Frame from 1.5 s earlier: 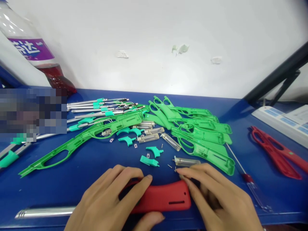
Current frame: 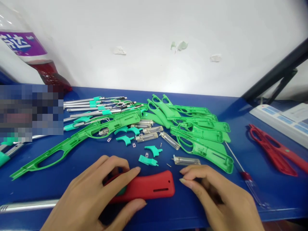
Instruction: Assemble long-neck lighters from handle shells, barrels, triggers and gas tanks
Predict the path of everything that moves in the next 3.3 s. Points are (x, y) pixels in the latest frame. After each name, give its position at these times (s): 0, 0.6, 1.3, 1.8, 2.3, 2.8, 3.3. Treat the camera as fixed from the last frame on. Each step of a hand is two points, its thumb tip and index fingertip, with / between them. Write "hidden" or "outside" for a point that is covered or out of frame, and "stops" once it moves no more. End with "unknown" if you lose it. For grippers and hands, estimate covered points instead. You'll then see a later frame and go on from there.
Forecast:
red long-neck lighter with silver barrel: (112, 192) (112, 192) (122, 193) stops
small metal screw: (177, 175) (176, 165) (182, 172) (183, 174) (183, 176) (183, 177) hidden
left hand: (136, 189)/(139, 169) (137, 192)/(139, 171) (142, 194)/(150, 177) stops
right hand: (185, 177)/(185, 181) (192, 179)/(180, 169) (191, 177)/(185, 176) unknown

